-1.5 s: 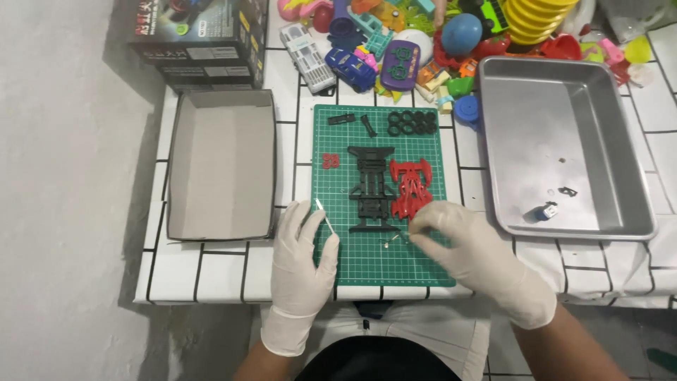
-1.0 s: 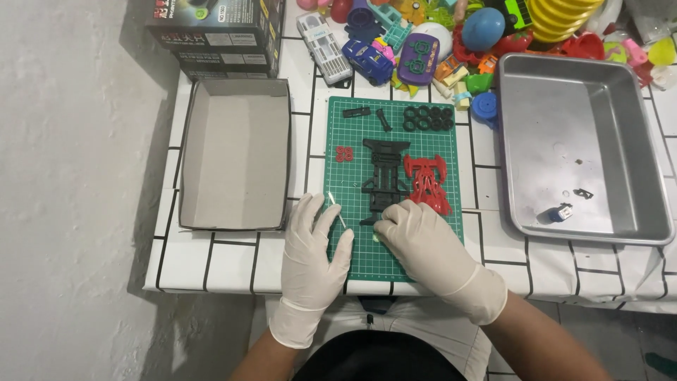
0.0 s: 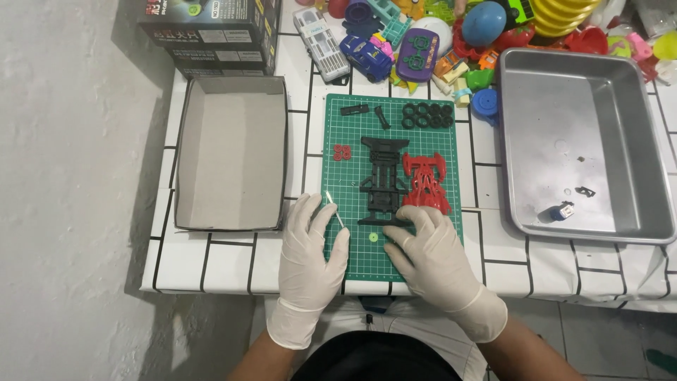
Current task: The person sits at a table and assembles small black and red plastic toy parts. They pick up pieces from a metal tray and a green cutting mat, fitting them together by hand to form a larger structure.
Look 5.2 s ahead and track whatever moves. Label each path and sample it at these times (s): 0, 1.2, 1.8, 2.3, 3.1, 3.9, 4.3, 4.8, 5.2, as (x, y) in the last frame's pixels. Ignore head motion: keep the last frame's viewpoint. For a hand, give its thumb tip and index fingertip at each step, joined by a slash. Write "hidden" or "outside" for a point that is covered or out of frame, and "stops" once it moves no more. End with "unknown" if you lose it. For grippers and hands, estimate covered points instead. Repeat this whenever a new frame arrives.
left hand: (346, 232)/(334, 208) (378, 264)/(378, 237) (364, 244)/(359, 210) (369, 249)/(363, 215) (368, 250)/(364, 217) (368, 247)/(364, 213) stops
right hand: (390, 244)/(390, 235) (404, 251)/(399, 244) (419, 239)/(422, 237) (414, 243)/(418, 215) (410, 242)/(416, 213) (423, 221)/(430, 191) stops

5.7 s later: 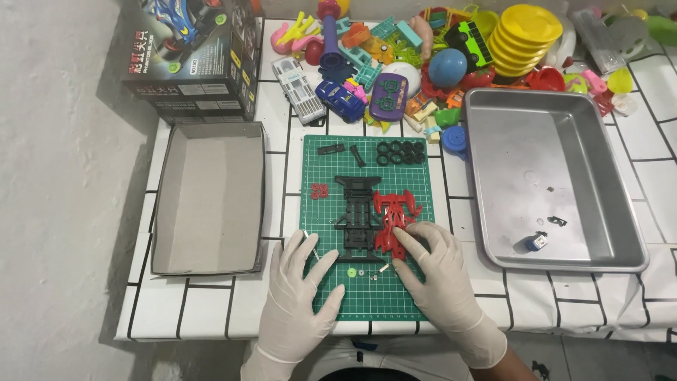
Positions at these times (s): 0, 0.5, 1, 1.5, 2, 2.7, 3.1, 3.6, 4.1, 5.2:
small silver and blue motor: (536, 241) (536, 241) (536, 241) (536, 241) (536, 241) (541, 242) (540, 234) (458, 252) (421, 281) (391, 281)
right hand: (396, 260)/(396, 229) (422, 245)/(421, 211) (417, 242)/(415, 215) (413, 243)/(414, 217) (424, 245)/(427, 216) (555, 248)/(528, 236) (550, 243)/(535, 233) (471, 256)/(448, 235) (417, 294)/(414, 274) (520, 243)/(517, 227)

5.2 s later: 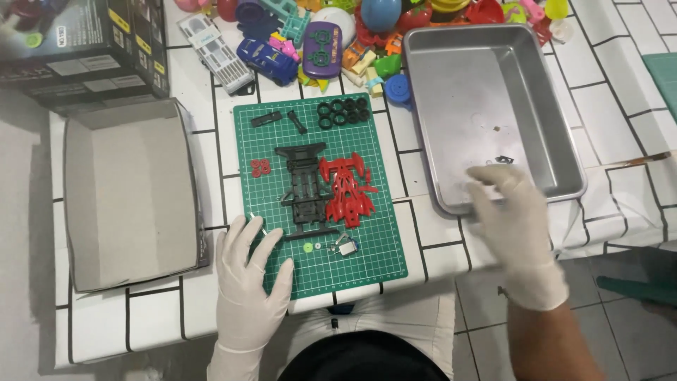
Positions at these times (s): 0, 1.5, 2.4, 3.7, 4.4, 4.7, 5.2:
small black plastic clip: (505, 160) (335, 130) (285, 123) (270, 128) stops
left hand: (288, 261)/(278, 232) (280, 262)/(271, 235) (276, 263)/(269, 234) stops
right hand: (467, 188)/(463, 172) (338, 132)/(333, 131) (297, 121)/(287, 119) (293, 119)/(299, 114) (309, 128)/(280, 104) (306, 128)/(277, 105) (287, 132)/(261, 113)

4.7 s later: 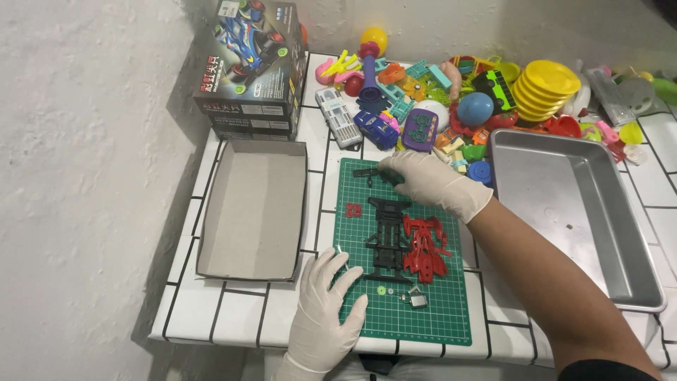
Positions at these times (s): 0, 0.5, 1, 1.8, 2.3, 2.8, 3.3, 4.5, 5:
left hand: (362, 295)/(359, 270) (363, 295)/(360, 270) (362, 295)/(360, 271) (362, 295)/(359, 271) (362, 295)/(359, 271) (362, 295)/(359, 271) (362, 295)/(359, 269) (362, 295)/(359, 270) (363, 294)/(353, 257)
right hand: (399, 189)/(379, 165) (381, 188)/(363, 169) (377, 189)/(364, 163) (382, 186)/(360, 167) (399, 183)/(386, 166) (401, 181)/(382, 169) (400, 185)/(381, 165) (412, 178)/(395, 169) (440, 282)/(458, 221)

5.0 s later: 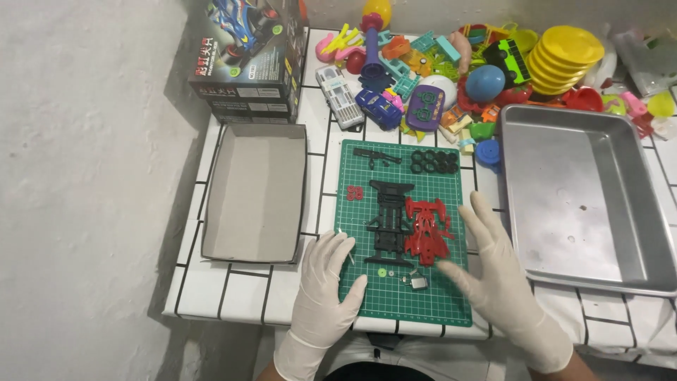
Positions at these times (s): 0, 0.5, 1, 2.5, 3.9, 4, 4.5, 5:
left hand: (362, 276)/(352, 240) (373, 288)/(341, 231) (374, 304)/(347, 237) (366, 253)/(415, 194) (332, 329)/(358, 202) (333, 335)/(362, 208) (351, 323)/(359, 185) (290, 227)/(370, 124)
right hand: (440, 265)/(461, 203) (439, 293)/(481, 235) (428, 295)/(464, 235) (502, 281)/(480, 238) (393, 337)/(386, 332) (391, 331)/(384, 324) (387, 335)/(387, 323) (419, 344)/(422, 253)

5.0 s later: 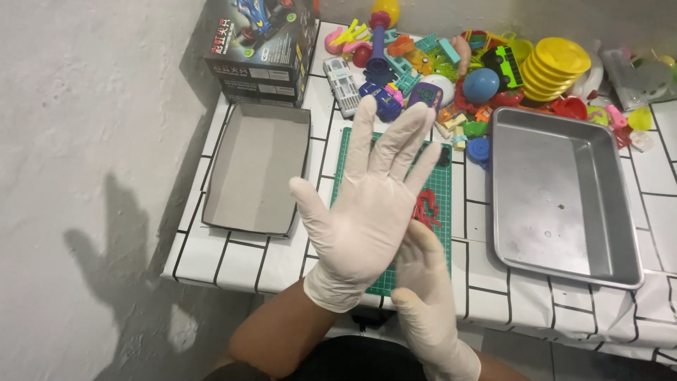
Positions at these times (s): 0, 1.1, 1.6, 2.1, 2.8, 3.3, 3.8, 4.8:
left hand: (294, 183)/(370, 100) (490, 318)/(488, 262) (494, 334)/(487, 278) (350, 261)/(325, 276) (348, 229)/(324, 248) (373, 169)/(372, 175) (348, 173)/(352, 155) (381, 182)/(374, 141)
right hand: (400, 294)/(409, 223) (559, 225)/(505, 169) (582, 231)/(510, 148) (475, 261)/(474, 288) (457, 253)/(461, 271) (453, 251)/(455, 259) (457, 247)/(453, 260) (436, 228)/(440, 202)

